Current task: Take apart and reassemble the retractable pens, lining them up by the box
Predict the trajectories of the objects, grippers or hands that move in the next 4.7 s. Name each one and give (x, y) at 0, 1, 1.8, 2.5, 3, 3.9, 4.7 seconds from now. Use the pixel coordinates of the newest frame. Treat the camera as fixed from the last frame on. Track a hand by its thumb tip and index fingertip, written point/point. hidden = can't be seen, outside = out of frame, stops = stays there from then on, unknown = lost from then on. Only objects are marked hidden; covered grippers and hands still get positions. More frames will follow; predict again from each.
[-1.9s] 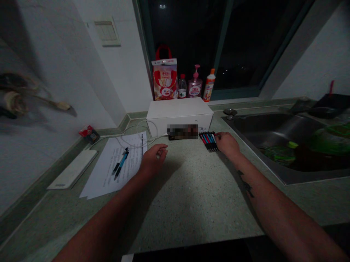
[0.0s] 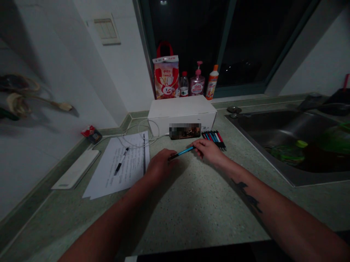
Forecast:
blue retractable pen (barrel): (184, 151) (186, 153) (185, 157) (189, 155) (198, 141) (187, 150) (186, 154)
black pen grip section: hidden hidden hidden hidden (166, 150) (182, 171) (182, 171)
thin white pen refill: hidden hidden hidden hidden (177, 143) (193, 170) (193, 170)
left hand: (175, 159)/(177, 155) (174, 157)/(178, 156) (176, 157)/(177, 162) (174, 156)/(176, 159) (168, 150)/(170, 149) (181, 156)/(184, 161) (177, 161)/(181, 161)
right hand: (192, 143)/(190, 147) (186, 154)/(185, 152) (185, 155)/(186, 162) (185, 157)/(183, 158) (194, 142)/(190, 137) (184, 156)/(177, 155) (187, 155)/(187, 154)

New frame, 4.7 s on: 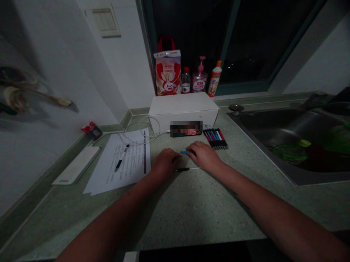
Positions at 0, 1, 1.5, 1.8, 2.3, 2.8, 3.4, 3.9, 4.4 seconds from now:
black pen grip section: (183, 170) (183, 170) (177, 159) (174, 156) (173, 158) (174, 159) (175, 161) (178, 158) (183, 153)
thin white pen refill: (194, 168) (194, 168) (187, 157) (183, 155) (183, 157) (184, 159) (185, 164) stops
right hand: (188, 153)/(187, 152) (187, 153)/(186, 151) (184, 160)/(184, 159) (189, 154)/(188, 155) (190, 154)/(188, 157) (187, 159)/(187, 160) (191, 163)/(190, 164) (185, 160)/(182, 159) (188, 151)/(187, 155)

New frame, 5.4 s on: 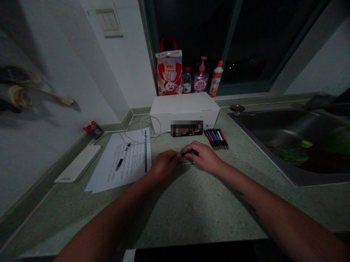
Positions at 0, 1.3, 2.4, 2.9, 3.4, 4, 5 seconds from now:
black pen grip section: (189, 153) (187, 168) (191, 165) (189, 152) (188, 154) stops
left hand: (179, 155)/(180, 161) (170, 158)/(176, 158) (175, 159)/(177, 159) (179, 154)/(178, 153) (180, 156)/(179, 155) (180, 155)/(179, 154) (179, 153)/(178, 152)
right hand: (186, 154)/(183, 154) (195, 144)/(194, 146) (188, 169)/(187, 167) (187, 155)/(187, 153) (186, 157)/(185, 155) (185, 155)/(183, 150) (185, 156)/(184, 148)

